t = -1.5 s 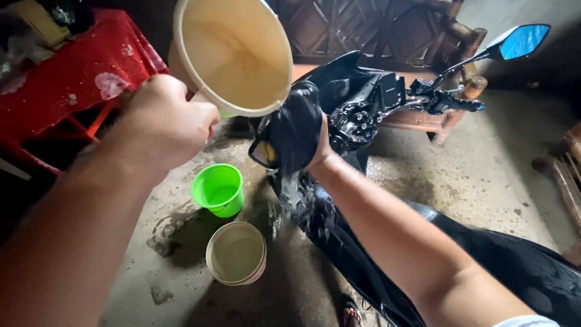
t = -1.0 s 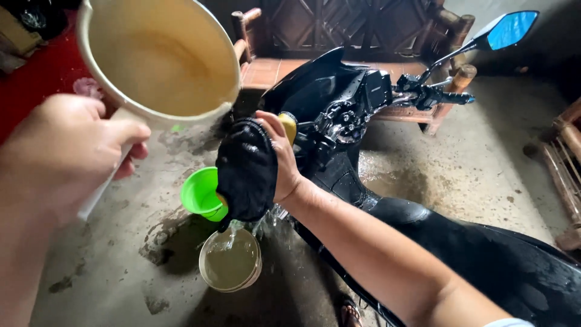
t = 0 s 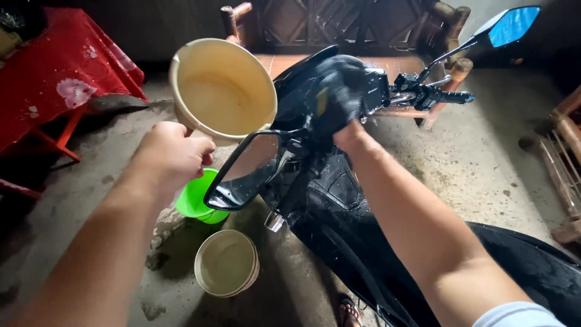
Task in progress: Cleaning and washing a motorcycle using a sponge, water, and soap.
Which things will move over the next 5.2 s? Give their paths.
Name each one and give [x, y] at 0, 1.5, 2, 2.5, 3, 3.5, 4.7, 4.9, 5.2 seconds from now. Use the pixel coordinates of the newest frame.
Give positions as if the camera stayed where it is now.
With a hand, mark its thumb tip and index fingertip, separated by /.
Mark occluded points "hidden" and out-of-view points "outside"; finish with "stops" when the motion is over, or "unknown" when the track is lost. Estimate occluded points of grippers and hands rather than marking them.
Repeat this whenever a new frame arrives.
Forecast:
cream plastic water dipper: [223, 91] [270, 69] [262, 67] [298, 62] [304, 56] [295, 39] [311, 50] stops
yellow and dark gray cloth: [336, 94] [353, 173] [301, 143] [330, 134] [323, 132] [343, 113] [317, 138] [328, 126] [350, 105]
left hand: [210, 144]/[209, 152] [252, 113]/[246, 121] [245, 107]/[239, 116] [276, 101]/[262, 99] [281, 93]/[269, 93] [273, 74]/[266, 71] [287, 80]/[279, 80] [288, 81]/[283, 78] [284, 82]/[276, 85]
right hand: [334, 95]/[319, 95] [358, 158]/[349, 158] [289, 159]/[289, 163] [307, 160]/[302, 162] [321, 146]/[323, 128] [318, 117]/[321, 114] [322, 150]/[328, 124] [327, 132]/[339, 108] [334, 115]/[362, 104]

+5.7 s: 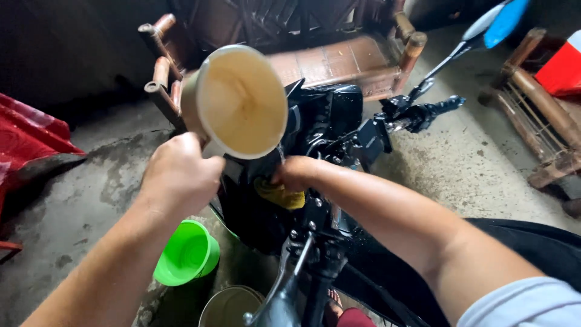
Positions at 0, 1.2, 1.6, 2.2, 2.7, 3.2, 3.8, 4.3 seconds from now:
cream plastic water dipper: [238, 103] [193, 255] [106, 320] outside [293, 318] [377, 292] [389, 265] [349, 295]
yellow and dark gray cloth: [280, 191] [375, 218] [355, 265] [388, 273] [494, 254] [470, 305] [434, 280] [413, 271]
left hand: [213, 159]/[199, 153] [200, 312]/[204, 286] outside outside outside outside [402, 323]/[390, 313] outside
right hand: [285, 190]/[274, 180] [391, 209]/[367, 191] [358, 262]/[355, 243] [389, 265]/[381, 248] [498, 286]/[488, 226] [448, 315]/[451, 267] [411, 281]/[409, 260] [413, 256]/[411, 247]

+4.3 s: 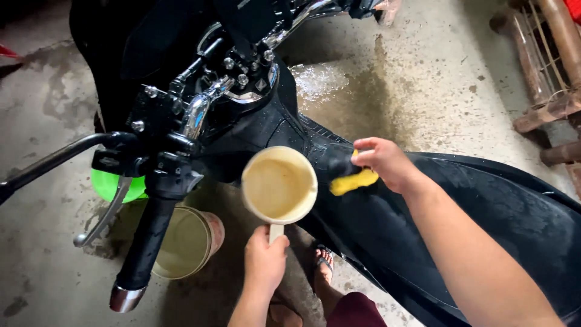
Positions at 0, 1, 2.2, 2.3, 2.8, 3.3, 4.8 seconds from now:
cream plastic water dipper: [279, 185] [237, 204] [225, 168] [237, 155] [241, 170] [231, 185] [208, 215]
yellow and dark gray cloth: [350, 173] [297, 193] [319, 128] [309, 126] [307, 111] [309, 124] [298, 176]
left hand: [282, 236]/[279, 229] [249, 255]/[250, 250] [251, 205]/[248, 196] [264, 188]/[260, 180] [263, 217]/[263, 214] [259, 236]/[257, 232] [224, 273]/[225, 260]
right hand: [353, 159]/[354, 150] [300, 176]/[290, 176] [301, 136]/[300, 134] [284, 130]/[287, 119] [269, 114]/[281, 99] [256, 144]/[280, 98] [288, 180]/[283, 167]

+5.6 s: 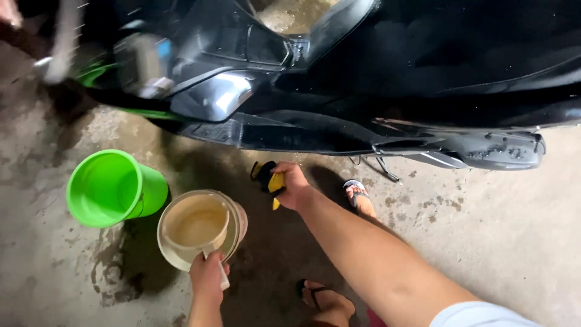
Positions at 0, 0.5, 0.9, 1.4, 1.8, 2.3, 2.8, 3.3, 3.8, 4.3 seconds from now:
cream plastic water dipper: [196, 223] [195, 214] [191, 211] [171, 205] [188, 208] [164, 212] [210, 181] [296, 171] [495, 62] [463, 34]
yellow and dark gray cloth: [269, 181] [249, 187] [232, 183] [253, 179] [258, 181] [271, 167] [331, 174] outside outside outside
left hand: [219, 253]/[219, 251] [217, 236]/[219, 238] [207, 232]/[207, 235] [181, 218]/[189, 218] [198, 220]/[199, 225] [172, 236]/[174, 240] [208, 220]/[211, 223] [284, 221]/[280, 240] [447, 133]/[433, 158] [433, 79]/[411, 97]
right hand: [277, 167]/[271, 167] [247, 176]/[243, 174] [231, 164]/[232, 166] [251, 161]/[254, 166] [262, 168]/[266, 173] [272, 168]/[275, 154] [342, 169]/[355, 146] outside outside [513, 84]/[561, 32]

